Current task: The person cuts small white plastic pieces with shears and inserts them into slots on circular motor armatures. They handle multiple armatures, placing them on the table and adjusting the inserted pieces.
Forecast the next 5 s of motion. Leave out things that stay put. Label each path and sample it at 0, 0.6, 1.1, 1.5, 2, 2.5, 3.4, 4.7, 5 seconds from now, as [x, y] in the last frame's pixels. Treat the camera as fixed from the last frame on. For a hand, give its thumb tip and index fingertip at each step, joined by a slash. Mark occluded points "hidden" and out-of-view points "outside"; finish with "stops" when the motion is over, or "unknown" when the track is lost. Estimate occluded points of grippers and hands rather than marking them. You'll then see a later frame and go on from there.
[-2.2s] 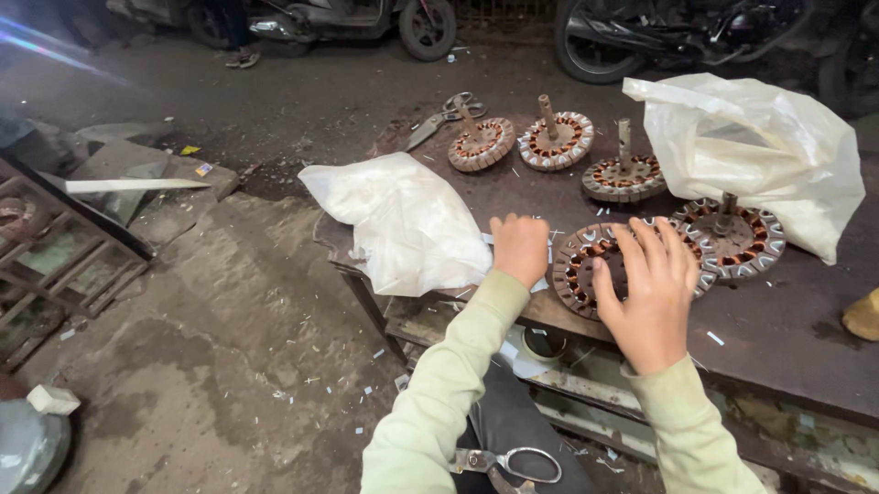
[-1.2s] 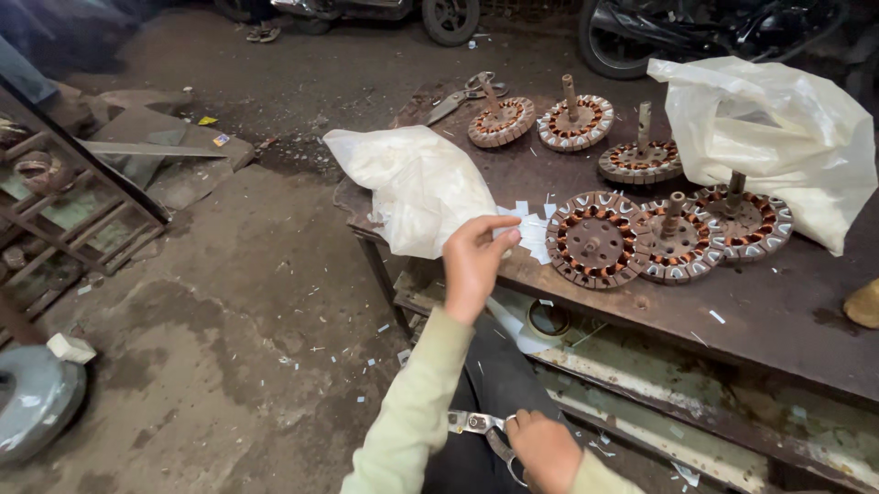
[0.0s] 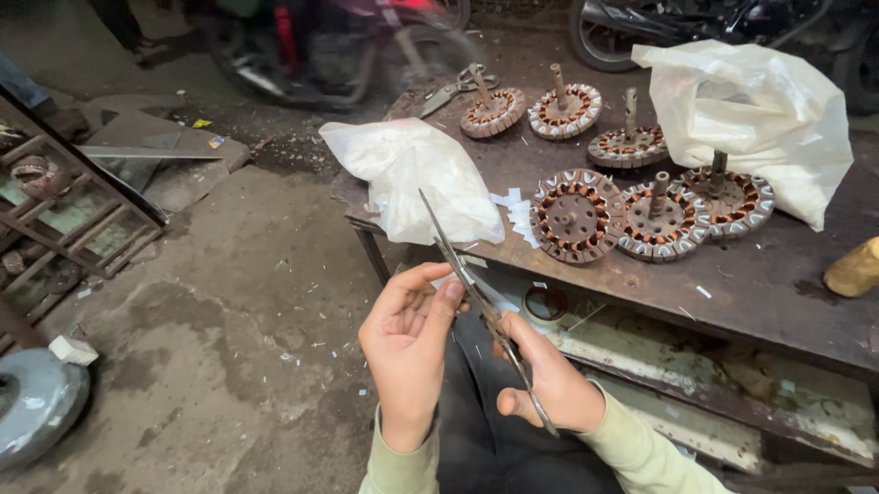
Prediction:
large metal shears: [488, 313] [502, 325] [508, 341] [511, 370] [502, 401] [496, 404] [495, 414] stops
small white plastic piece: [445, 281] [465, 296] [458, 305] [458, 307] [395, 289] [420, 293] [386, 279] [322, 296] [332, 294]
left hand: [454, 290]/[449, 268] [462, 311]/[456, 292] [463, 314]/[452, 295] [451, 318]/[444, 313] [388, 292]/[390, 277] [422, 295]/[415, 267] [392, 288]/[375, 258] [321, 297]/[313, 281] [330, 297]/[324, 282]
right hand: [504, 411]/[487, 314] [495, 366]/[519, 350] [492, 375]/[518, 379] [503, 416]/[528, 404] [549, 472]/[526, 454] [520, 471]/[515, 455] [503, 470]/[511, 465] [531, 473]/[513, 465] [521, 471]/[514, 467]

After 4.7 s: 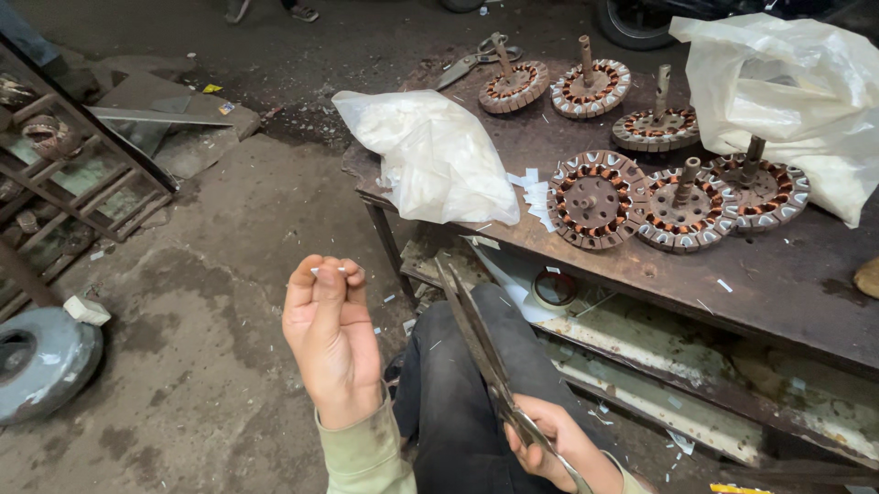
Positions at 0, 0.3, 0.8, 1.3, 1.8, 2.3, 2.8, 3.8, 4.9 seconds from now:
small white plastic piece: [327, 270] [338, 269] [407, 262] [424, 266] [429, 274] [424, 269] [438, 274] [464, 302] [560, 337]
left hand: [326, 271]/[318, 255] [336, 271]/[330, 256] [391, 260]/[386, 241] [422, 273]/[413, 242] [429, 277]/[420, 247] [427, 279]/[410, 244] [440, 277]/[428, 254] [463, 315]/[453, 296] [552, 345]/[553, 345]
right hand: [534, 456]/[516, 447] [524, 453]/[515, 448] [523, 450]/[513, 445] [521, 448]/[512, 440] [507, 470]/[522, 458] [524, 432]/[504, 439] [552, 466]/[510, 451] [529, 420]/[527, 392] [570, 341]/[563, 331]

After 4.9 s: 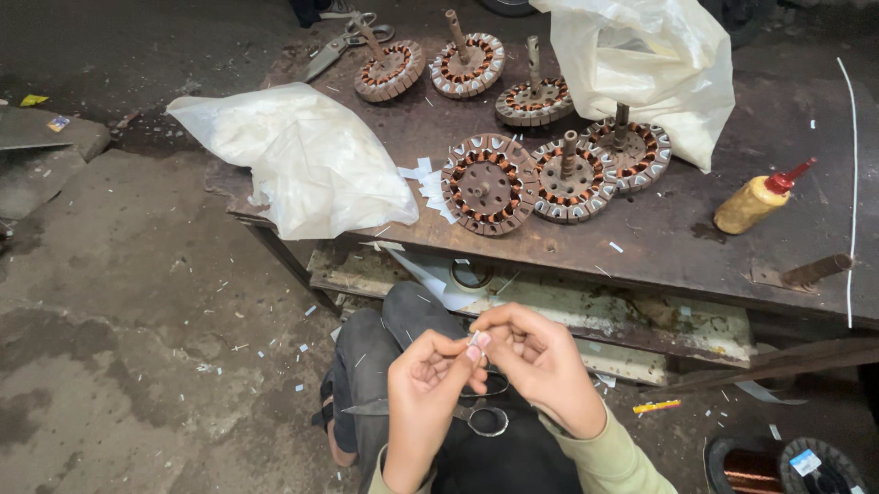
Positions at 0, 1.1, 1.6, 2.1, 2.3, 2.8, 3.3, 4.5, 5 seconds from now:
round copper-wound motor armature: [489, 184] [492, 186] [525, 200] [534, 215] [531, 218] [518, 214] [514, 218] [521, 244] [509, 198]
small white plastic piece: [478, 340] [533, 181] [559, 185] [553, 208] [548, 215] [535, 205] [522, 208] [529, 226] hidden
left hand: [472, 351]/[473, 350] [507, 180]/[509, 119] [540, 199]/[530, 169] [537, 221]/[528, 198] [537, 225]/[527, 203] [525, 224]/[506, 192] [512, 216]/[503, 186] [519, 245]/[511, 218] [461, 157]/[458, 144]
right hand: [488, 343]/[479, 334] [532, 187]/[539, 181] [559, 192]/[566, 185] [554, 210]/[562, 207] [553, 210]/[564, 206] [546, 210]/[551, 174] [532, 217]/[544, 182] [535, 238]/[546, 213] [528, 159]/[541, 142]

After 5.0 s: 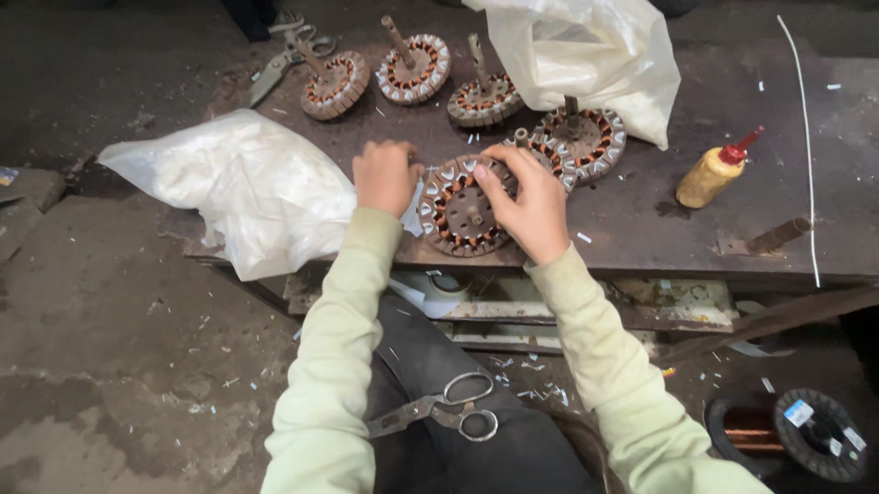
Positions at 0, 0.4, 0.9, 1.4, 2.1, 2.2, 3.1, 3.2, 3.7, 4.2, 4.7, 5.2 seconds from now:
large metal shears: [429, 408] [429, 408] [430, 410] [429, 406] [455, 353] [437, 369] [388, 384] [390, 382] [412, 382] [418, 434] [417, 444] [430, 438]
small white plastic piece: hidden hidden [403, 173] [411, 192] [272, 380] [279, 381] [315, 393] [330, 397] [288, 397] [259, 407] [273, 404] [289, 403]
left hand: [418, 168]/[413, 156] [418, 157]/[417, 157] [413, 172]/[410, 165] [418, 195]/[408, 176] [276, 389]/[259, 361] [292, 388]/[277, 362] [317, 406]/[304, 385] [327, 413]/[316, 392] [311, 404]/[288, 373] [275, 408]/[254, 389] [266, 409]/[253, 380] [287, 404]/[266, 380]
right hand: [477, 169]/[488, 149] [500, 224]/[512, 192] [472, 429]/[459, 406] [485, 421]/[458, 391] [448, 398]/[458, 380] [429, 426]/[424, 379] [380, 439]/[417, 410] [383, 448]/[406, 405] [405, 444]/[425, 418] [441, 493]/[445, 476] outside/[451, 485] outside/[476, 492]

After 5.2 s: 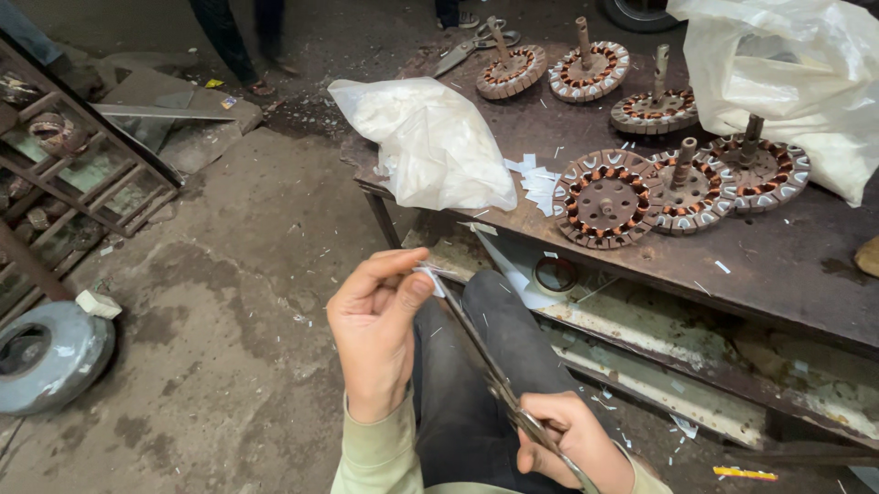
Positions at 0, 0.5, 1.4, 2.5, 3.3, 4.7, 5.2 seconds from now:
large metal shears: [503, 390] [506, 374] [509, 387] [505, 386] [498, 372] [503, 362] [503, 362]
small white plastic piece: [430, 280] [418, 263] [442, 261] [438, 273] [425, 264] [562, 314] [656, 162]
left hand: [429, 279]/[419, 254] [412, 264]/[398, 243] [429, 263]/[419, 247] [436, 280]/[426, 250] [421, 275]/[418, 260] [553, 309]/[537, 302] [641, 130]/[638, 126]
right hand: [513, 461]/[533, 451] [538, 434]/[516, 423] [514, 443]/[518, 431] [506, 448]/[526, 439] [526, 409]/[530, 386] [569, 325]/[570, 303] [652, 166]/[662, 165]

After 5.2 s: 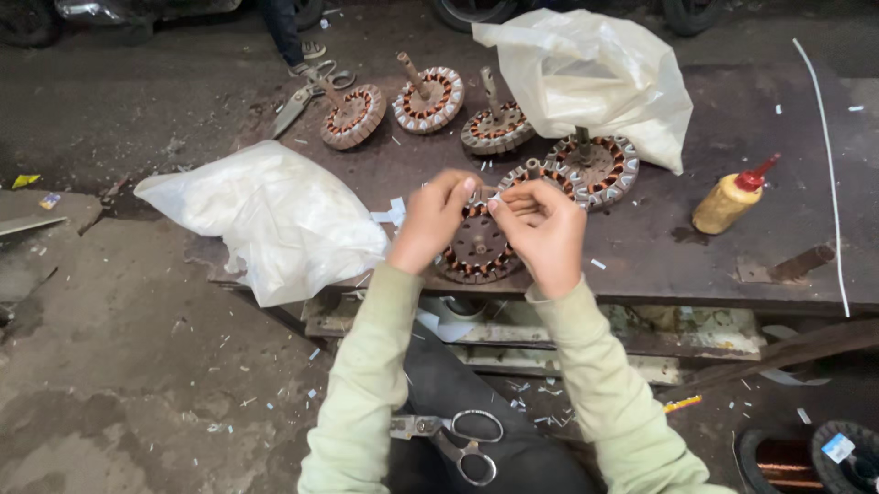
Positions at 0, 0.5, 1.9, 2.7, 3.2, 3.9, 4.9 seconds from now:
round copper-wound motor armature: [479, 236] [486, 251] [490, 279] [488, 240] [477, 234] [485, 238] [485, 238]
small white plastic piece: [496, 198] [485, 245] [491, 267] hidden hidden hidden hidden
small white plastic piece: hidden hidden hidden hidden hidden [421, 259] [301, 366]
left hand: [471, 172]/[469, 166] [470, 238]/[475, 226] [485, 290]/[474, 263] [446, 218]/[452, 208] [387, 216]/[389, 205] [424, 262]/[427, 249] [302, 374]/[299, 347]
right hand: [493, 203]/[502, 198] [495, 239]/[503, 232] [506, 284]/[508, 260] [481, 202]/[479, 187] [469, 252]/[472, 202] outside/[432, 458] [484, 464]/[472, 429]

